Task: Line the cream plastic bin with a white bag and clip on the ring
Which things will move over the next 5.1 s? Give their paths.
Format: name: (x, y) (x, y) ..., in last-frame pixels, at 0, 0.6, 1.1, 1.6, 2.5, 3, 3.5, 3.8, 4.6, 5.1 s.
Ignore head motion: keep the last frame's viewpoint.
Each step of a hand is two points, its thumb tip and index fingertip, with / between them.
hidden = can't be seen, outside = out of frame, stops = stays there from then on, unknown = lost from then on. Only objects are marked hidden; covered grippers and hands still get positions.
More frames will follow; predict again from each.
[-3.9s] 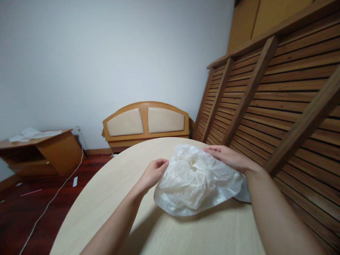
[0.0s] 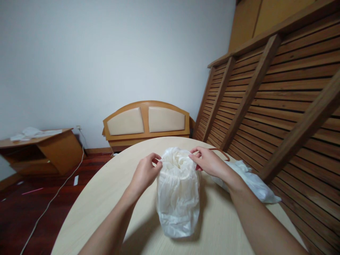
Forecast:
white plastic bag: (178, 191) (178, 183) (177, 183) (175, 182) (175, 183) (175, 177) (175, 179) (175, 180) (174, 182) (176, 183)
cream plastic bin: (178, 183) (176, 177) stops
left hand: (161, 162)/(162, 161) (159, 170)/(159, 158) (158, 182)/(155, 171) (156, 182)/(154, 175) (159, 185)/(155, 170) (154, 184)/(153, 171) (158, 181)/(155, 170) (157, 179)/(154, 172) (161, 191)/(169, 177) (162, 194)/(170, 188)
right hand: (189, 156)/(189, 155) (194, 157)/(192, 157) (193, 174)/(194, 177) (194, 172)/(193, 175) (192, 175)/(189, 176) (198, 169)/(196, 170) (192, 173)/(191, 162) (193, 175)/(187, 166) (186, 180)/(183, 170) (188, 179)/(183, 178)

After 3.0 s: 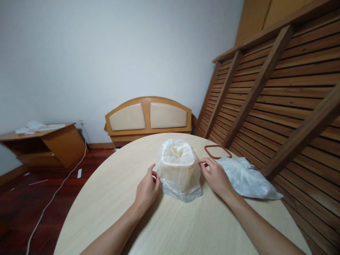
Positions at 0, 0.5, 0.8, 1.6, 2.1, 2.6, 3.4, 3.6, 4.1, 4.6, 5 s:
white plastic bag: (178, 171) (179, 172) (179, 173) (179, 174) (180, 175) (179, 176) (179, 176) (177, 177) (174, 177) (173, 180) (182, 186)
cream plastic bin: (178, 169) (178, 169) (178, 169) (179, 170) (179, 171) (179, 171) (178, 172) (177, 173) (174, 173) (173, 176) (180, 185)
left hand: (158, 177)/(156, 165) (162, 174)/(158, 162) (160, 172)/(158, 165) (165, 183)/(173, 169) (166, 185)/(174, 180) (163, 185)/(173, 169) (166, 186)/(173, 170) (165, 183)/(172, 172) (161, 181)/(162, 171) (155, 171)/(155, 165) (160, 178)/(165, 174)
right hand: (202, 163)/(199, 164) (196, 166)/(195, 155) (197, 168)/(191, 160) (190, 173)/(188, 163) (192, 172)/(187, 170) (188, 179)/(185, 171) (188, 179)/(184, 181) (187, 181)/(182, 183) (190, 187)/(183, 186) (186, 205)/(180, 197) (206, 168)/(199, 163)

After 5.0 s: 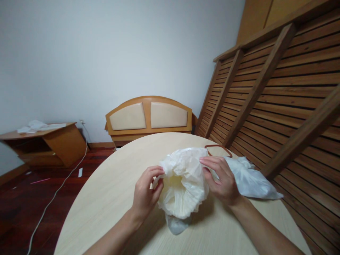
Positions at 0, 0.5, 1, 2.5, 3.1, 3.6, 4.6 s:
white plastic bag: (182, 186) (183, 187) (185, 189) (184, 188) (178, 183) (174, 184) (175, 187)
left hand: (160, 178)/(164, 174) (160, 178)/(165, 172) (166, 183)/(176, 179) (173, 195)/(181, 192) (170, 186)/(177, 185) (153, 168)/(153, 165) (152, 167)/(151, 164)
right hand: (206, 169)/(199, 163) (201, 164)/(197, 165) (197, 172)/(191, 169) (195, 171)/(191, 173) (187, 185)/(180, 183) (190, 184)/(183, 183) (195, 177)/(189, 177)

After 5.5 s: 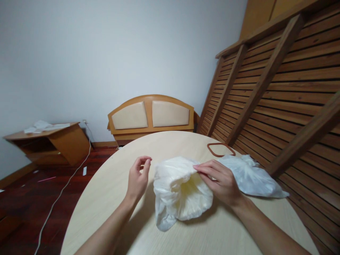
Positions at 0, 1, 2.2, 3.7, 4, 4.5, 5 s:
white plastic bag: (181, 190) (185, 183) (183, 182) (180, 181) (180, 181) (178, 179) (177, 180)
cream plastic bin: (184, 188) (185, 183) (183, 182) (179, 181) (179, 181) (177, 178) (176, 177)
left hand: (151, 161)/(152, 161) (169, 178)/(172, 172) (167, 177)/(173, 174) (159, 170)/(163, 168) (160, 171)/(164, 169) (157, 169)/(160, 167) (157, 168)/(159, 166)
right hand: (200, 171)/(194, 169) (199, 169)/(193, 167) (195, 176)/(189, 175) (195, 169)/(192, 169) (198, 166)/(194, 166) (199, 170)/(194, 169) (196, 170)/(193, 171)

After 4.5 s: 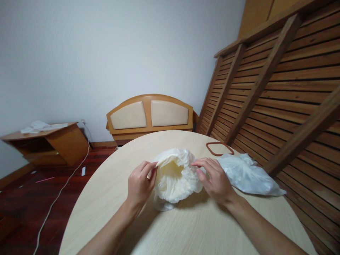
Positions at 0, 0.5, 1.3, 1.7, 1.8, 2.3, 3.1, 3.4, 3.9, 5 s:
white plastic bag: (176, 178) (175, 178) (173, 177) (173, 176) (173, 176) (172, 176) (172, 175) (170, 172) (171, 171) (172, 169)
cream plastic bin: (175, 176) (174, 176) (171, 172) (171, 171) (171, 171) (170, 171) (169, 168) stops
left hand: (155, 168)/(158, 166) (155, 167)/(157, 165) (152, 165)/(154, 165) (151, 165)/(153, 164) (151, 165)/(153, 164) (152, 166)/(154, 165) (153, 165)/(151, 157) (153, 165)/(153, 156) (158, 167)/(156, 157) (163, 173)/(159, 156)
right hand: (197, 168)/(192, 167) (193, 169)/(191, 170) (195, 173)/(192, 168) (196, 165)/(193, 166) (195, 165)/(193, 166) (189, 178)/(187, 172) (188, 178)/(190, 175) (182, 182)/(185, 181) (186, 174)/(185, 179) (186, 174)/(181, 173)

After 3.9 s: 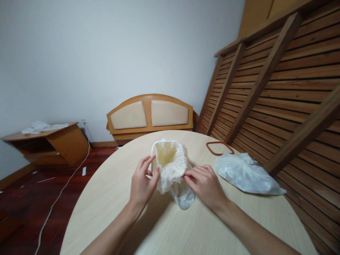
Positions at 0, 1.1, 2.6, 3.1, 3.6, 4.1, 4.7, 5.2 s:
white plastic bag: (171, 171) (172, 169) (173, 165) (174, 166) (174, 165) (172, 165) (170, 163) (170, 163)
left hand: (158, 167)/(156, 156) (163, 173)/(159, 156) (167, 176)/(169, 173) (167, 177)/(169, 173) (168, 177)/(170, 173) (168, 177)/(171, 174) (167, 174)/(168, 170) (167, 175)/(171, 168)
right hand: (186, 174)/(185, 178) (186, 174)/(182, 173) (186, 171)/(187, 172) (193, 170)/(194, 173) (196, 166)/(198, 170) (187, 173)/(185, 176) (182, 181)/(182, 177) (185, 179)/(179, 179)

